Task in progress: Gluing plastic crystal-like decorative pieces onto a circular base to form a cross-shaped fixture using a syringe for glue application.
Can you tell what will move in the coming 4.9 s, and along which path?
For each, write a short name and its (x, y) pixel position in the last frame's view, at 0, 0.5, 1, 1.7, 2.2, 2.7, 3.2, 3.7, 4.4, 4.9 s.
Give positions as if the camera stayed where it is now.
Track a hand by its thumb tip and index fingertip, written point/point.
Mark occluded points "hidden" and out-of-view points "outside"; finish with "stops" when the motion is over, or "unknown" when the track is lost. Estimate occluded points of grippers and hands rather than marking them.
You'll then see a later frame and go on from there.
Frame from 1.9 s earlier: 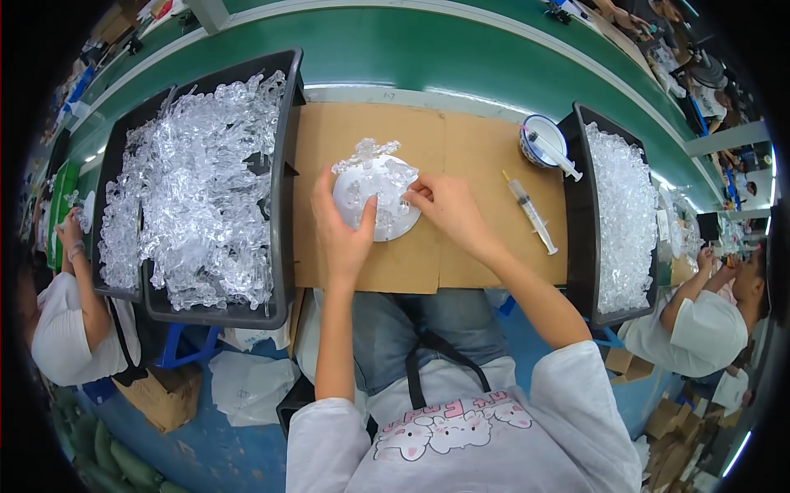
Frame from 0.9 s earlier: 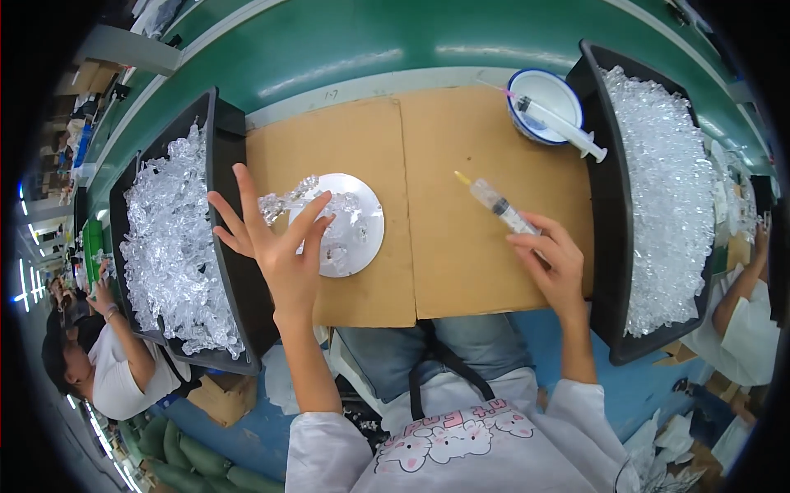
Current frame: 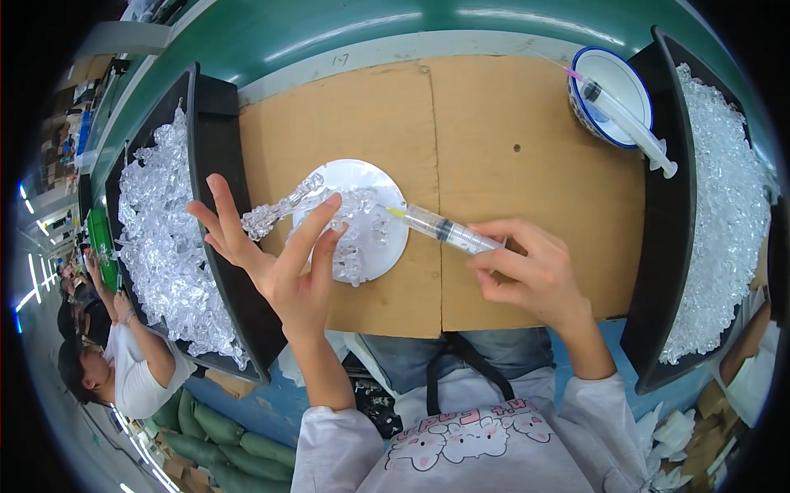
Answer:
glue syringe with yellow needle: (454, 234) (470, 238) (468, 263) (466, 266) (463, 273) (478, 265) (473, 262) (480, 257) (456, 232) (457, 232)
left hand: (338, 228)/(336, 201) (338, 228)/(338, 202) (333, 219)/(342, 203) (330, 222)/(339, 202) (329, 222)/(341, 200) (359, 258)/(356, 247) (379, 270)/(381, 260) (380, 274)/(378, 261) (346, 227)/(338, 205) (343, 220)/(340, 205)
right hand: (487, 269)/(482, 264) (499, 274)/(493, 266) (499, 293)/(495, 288) (498, 296)/(495, 291) (496, 300)/(492, 295) (507, 301)/(504, 295) (504, 298)/(499, 290) (507, 293)/(505, 286) (485, 269)/(485, 265) (485, 271)/(485, 265)

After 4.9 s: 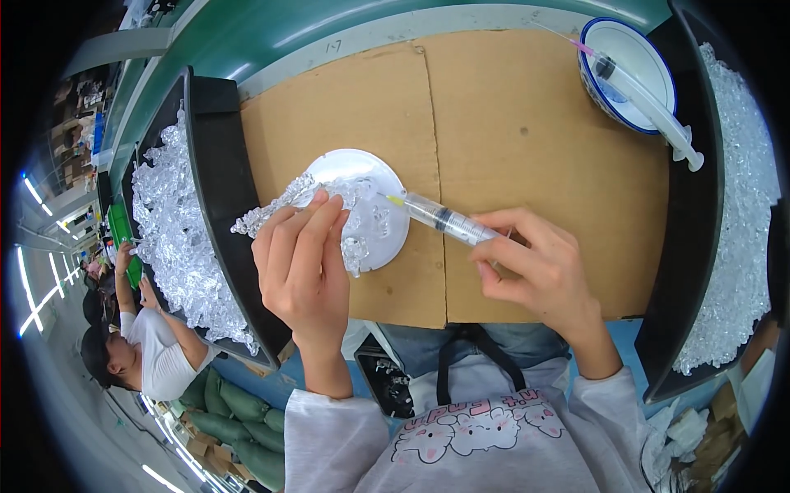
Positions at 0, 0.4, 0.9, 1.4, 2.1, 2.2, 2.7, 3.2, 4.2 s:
crystal cross ornament on white round base: (346, 211) (345, 212) (343, 210) (333, 235) (197, 263) (201, 251) (252, 200) (196, 310) (324, 3)
glue syringe with yellow needle: (456, 224) (514, 231) (537, 235) (543, 225) (539, 235) (542, 232) (539, 234) (531, 238) (527, 202)
left hand: (341, 212)/(335, 198) (338, 233)/(324, 213) (286, 200)/(272, 185) (252, 216)/(245, 209) (182, 267)/(185, 236) (169, 253)/(172, 228) (160, 220)/(158, 200) (136, 248)/(145, 232) (238, 7)/(236, 7)
right hand: (492, 262)/(490, 256) (538, 274)/(535, 264) (557, 278)/(554, 269) (561, 263)/(559, 241) (565, 267)/(563, 243) (564, 270)/(560, 247) (561, 271)/(558, 248) (558, 275)/(557, 254) (546, 252)/(547, 226)

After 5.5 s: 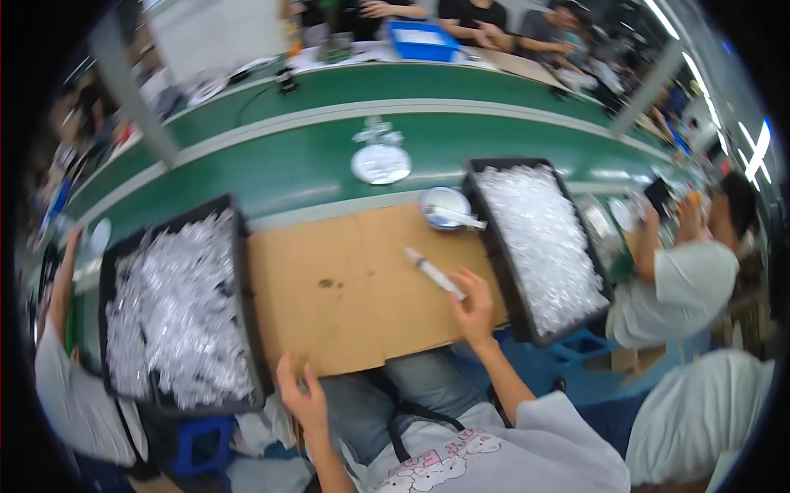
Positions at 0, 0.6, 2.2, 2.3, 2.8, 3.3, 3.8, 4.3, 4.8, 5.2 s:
glue syringe with yellow needle: (437, 276) (430, 277) (435, 276) (435, 275) (430, 273) (430, 278) (420, 273) stops
crystal cross ornament on white round base: (100, 234) (100, 234) (100, 234) (100, 234) (100, 234) (100, 234) (100, 234) (100, 234) (100, 234) (208, 197)
left hand: (304, 366)/(288, 350) (334, 340)/(318, 328) unknown
right hand: (453, 293)/(456, 276) (464, 292)/(465, 276) (454, 297)/(454, 285) (454, 297)/(453, 285) (453, 296)/(453, 284) (462, 294)/(460, 282) (469, 289)/(470, 275) (211, 173)/(207, 157) (211, 193)/(214, 178) (209, 177)/(214, 167)

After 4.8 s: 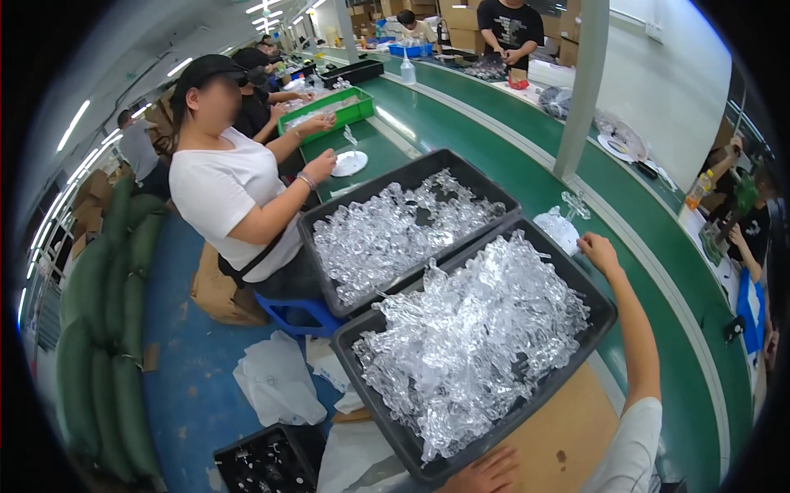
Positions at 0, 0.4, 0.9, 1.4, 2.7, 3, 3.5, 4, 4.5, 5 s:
crystal cross ornament on white round base: (557, 229) (579, 250) (597, 418) (538, 453) (543, 447) stops
left hand: (506, 486)/(520, 466) (505, 483)/(514, 467) (508, 481)/(517, 453) (518, 466)/(528, 442) (517, 470)/(531, 452) (517, 476)/(529, 460) (518, 479)/(532, 466) (516, 478)/(530, 464) (531, 468)/(551, 430) (528, 466)/(553, 430)
right hand: (573, 246)/(583, 234) (586, 234)/(595, 230) (645, 389)/(644, 390) (510, 346)/(536, 321) (579, 458)/(585, 451) (577, 451)/(581, 446) (576, 454)/(583, 448) (571, 459)/(583, 451) stops

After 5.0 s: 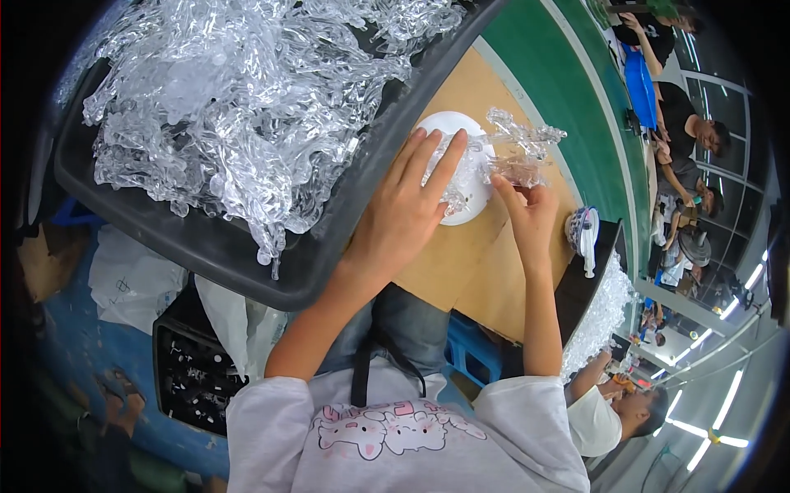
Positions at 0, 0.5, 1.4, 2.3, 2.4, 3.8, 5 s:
glue syringe with yellow needle: (544, 261) (544, 261) (544, 261) (544, 261) (544, 261) (492, 283) (500, 264)
crystal cross ornament on white round base: (453, 166) (460, 167) (429, 185) (450, 189) (450, 189) (433, 189) (478, 207)
large clear plastic figure piece: (513, 169) (503, 173) (440, 180) (458, 185) (458, 185) (443, 184) (502, 206)
small clear plastic crystal piece: hidden hidden (610, 299) (453, 209) (453, 210) (433, 213) (477, 227)
left hand: (439, 205)/(466, 139) (442, 204)/(469, 138) (408, 220)/(409, 160) (442, 241)/(456, 225) (443, 240)/(456, 225) (425, 227)/(441, 221) (474, 203)/(505, 192)
right hand: (494, 181)/(498, 176) (491, 182)/(506, 167) (613, 305)/(618, 306) (462, 219)/(470, 212) (463, 218)/(470, 211) (470, 303)/(476, 297) (479, 290)/(484, 282)

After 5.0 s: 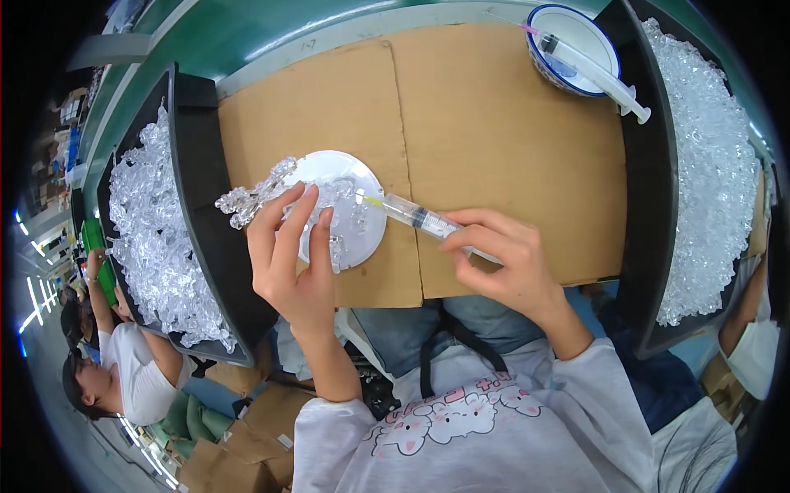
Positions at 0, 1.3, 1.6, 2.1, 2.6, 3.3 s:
glue syringe with yellow needle: (434, 224) (489, 215) (509, 204) (565, 148) (505, 103) outside
crystal cross ornament on white round base: (328, 211) (331, 208) (310, 209) stops
black plastic bin of small dark parts: (377, 392) (377, 392) (377, 392) (377, 392) (377, 392) (455, 428)
left hand: (323, 211)/(313, 188) (326, 227)/(307, 206) (284, 219)/(225, 209) (355, 289)/(329, 286) (441, 310)/(449, 303) (442, 325)/(440, 334)
right hand: (466, 252)/(455, 245) (512, 248)/(502, 240) (530, 235)/(524, 224) (581, 162)/(572, 106) (525, 113)/(516, 68) outside

